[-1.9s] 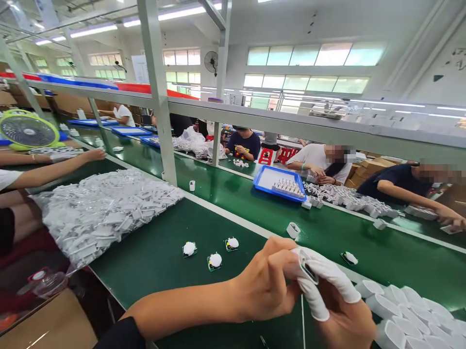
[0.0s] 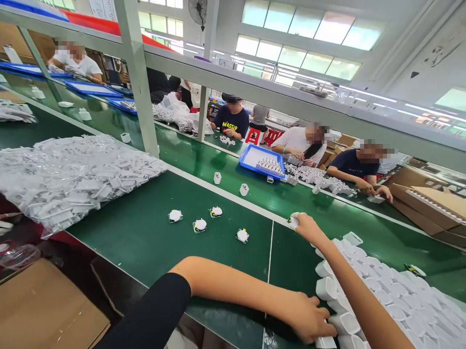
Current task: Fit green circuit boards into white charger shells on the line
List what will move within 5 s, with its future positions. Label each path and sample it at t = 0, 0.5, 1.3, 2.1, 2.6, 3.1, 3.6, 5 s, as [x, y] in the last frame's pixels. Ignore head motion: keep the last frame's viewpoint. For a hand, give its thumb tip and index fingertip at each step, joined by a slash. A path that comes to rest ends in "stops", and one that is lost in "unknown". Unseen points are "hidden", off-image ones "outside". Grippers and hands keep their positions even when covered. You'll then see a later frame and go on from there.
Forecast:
white charger shell: [325, 340] [287, 225] [260, 205] [293, 244] [286, 220] [289, 221] [288, 224] [270, 212]
green circuit board: [293, 222] [293, 220] [293, 215] [299, 218] [293, 245] [286, 242] [285, 237] [270, 219]
left hand: [315, 338]/[326, 342] [285, 243]/[298, 223] [261, 219]/[277, 196] [302, 263]/[302, 249] [282, 233]/[296, 201] [287, 238]/[307, 205] [282, 235]/[300, 204] [271, 218]/[271, 202]
right hand: [285, 222]/[288, 219] [269, 242]/[270, 236] [294, 219]/[290, 206] [302, 225]/[315, 206] [309, 258]/[310, 232] [290, 251]/[299, 229] [286, 245]/[297, 227] [267, 220]/[279, 200]

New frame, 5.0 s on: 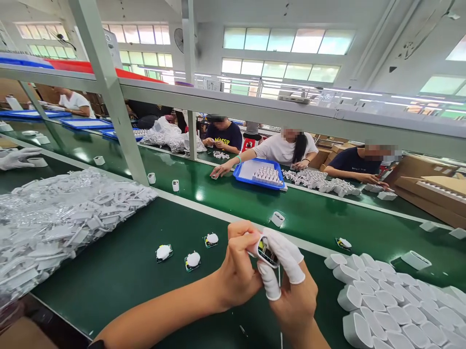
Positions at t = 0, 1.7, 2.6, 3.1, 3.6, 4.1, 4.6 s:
white charger shell: [264, 249] [265, 264] [258, 242] [232, 222] [242, 249] [264, 268] [272, 279]
green circuit board: [267, 253] [266, 265] [266, 243] [240, 221] [247, 252] [272, 271] [281, 283]
left hand: [268, 253]/[262, 239] [280, 277]/[252, 250] [264, 254]/[259, 225] [243, 234]/[237, 201] [256, 259]/[248, 226] [257, 264]/[280, 255] [260, 279]/[283, 282]
right hand: [263, 258]/[272, 234] [265, 277]/[281, 237] [282, 259]/[276, 257] [191, 336]/outside unknown

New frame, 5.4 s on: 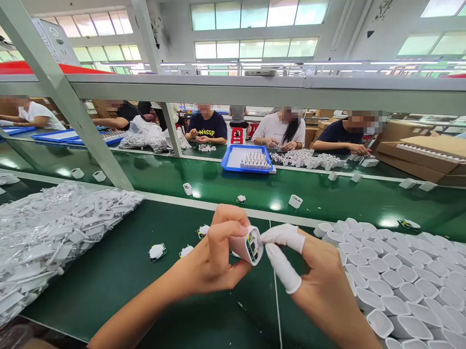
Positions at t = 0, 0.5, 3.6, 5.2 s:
white charger shell: [246, 244] [253, 252] hidden [173, 184]
green circuit board: [253, 245] [260, 255] [256, 239] hidden
left hand: [243, 247]/[249, 235] [242, 253]/[266, 245] [268, 256]/[263, 214] unknown
right hand: [273, 242]/[262, 243] [271, 247]/[265, 259] [244, 249]/[245, 227] [321, 229]/[325, 223]

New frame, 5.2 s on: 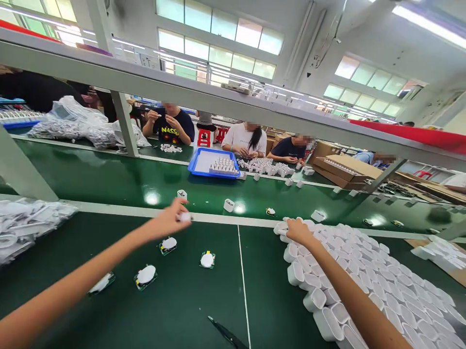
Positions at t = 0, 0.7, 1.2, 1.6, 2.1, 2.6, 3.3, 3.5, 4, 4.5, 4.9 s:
white charger shell: [281, 228] [237, 261] [174, 233] [185, 281] [188, 290] [220, 274] [220, 271] [219, 270] [226, 255] [209, 262] [209, 266]
green circuit board: [271, 211] [256, 215] [251, 217] [248, 248] [235, 232] [244, 303] [231, 291] [232, 290] [217, 266] [192, 275] [177, 287]
right hand: [280, 229]/[283, 224] [246, 224]/[245, 216] [247, 220]/[249, 215] [246, 249]/[247, 243] [246, 227]/[240, 219] [249, 336]/[246, 302] [223, 316]/[230, 300] [225, 313]/[230, 297] [222, 281]/[234, 217] [211, 278]/[228, 231] [214, 276]/[212, 254]

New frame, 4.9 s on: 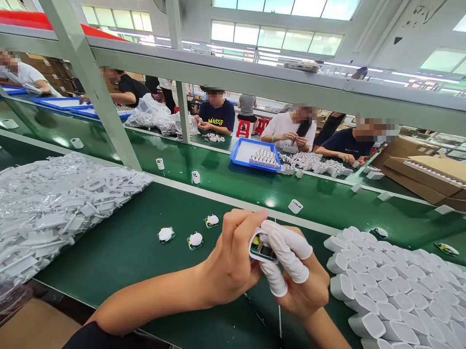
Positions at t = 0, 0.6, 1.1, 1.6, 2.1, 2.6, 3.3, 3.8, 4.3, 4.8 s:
white charger shell: [264, 244] [265, 251] [260, 240] [291, 206] [273, 203] stops
white charger shell: hidden hidden hidden hidden [329, 237] [263, 242] [255, 235] [278, 274] [281, 272] [274, 267]
green circuit board: hidden hidden hidden hidden hidden hidden [283, 248] [297, 302] [289, 296] [284, 282]
left hand: [262, 241]/[269, 210] [269, 247]/[269, 212] [266, 237]/[270, 205] [245, 198]/[232, 215] [246, 220]/[230, 226] [265, 256]/[265, 238] [256, 253]/[273, 214] [278, 285]/[310, 238] [279, 287]/[307, 234] [273, 277]/[302, 231]
right hand: [264, 255]/[273, 232] [265, 260]/[277, 237] [266, 256]/[274, 227] [288, 198]/[293, 195] [313, 226]/[321, 222] [272, 239]/[275, 242] [275, 256]/[273, 240] [305, 330]/[309, 299] [286, 319]/[297, 295] [280, 305]/[297, 283]

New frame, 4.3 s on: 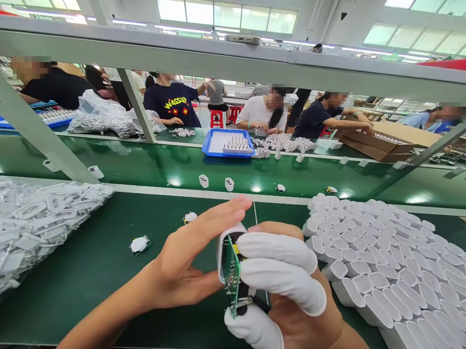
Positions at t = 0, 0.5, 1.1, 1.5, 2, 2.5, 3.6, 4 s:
white charger shell: [231, 253] [230, 250] [233, 234] [220, 225] [220, 230] [217, 235] [223, 225] [228, 234]
green circuit board: [234, 274] [231, 262] [230, 238] [220, 225] [220, 231] [217, 236] [225, 225] [231, 235]
left hand: [236, 267]/[247, 211] [236, 258]/[247, 209] [237, 243]/[235, 207] [239, 230]/[214, 206] [233, 228]/[212, 215] [230, 230]/[206, 221] [224, 224]/[217, 214] [230, 230]/[232, 219]
right hand: [233, 297]/[238, 272] [231, 284]/[235, 261] [225, 256]/[231, 195] [219, 246]/[231, 202] [225, 239]/[215, 219] [226, 240]/[218, 223] [224, 236]/[217, 219] [246, 228]/[234, 230]

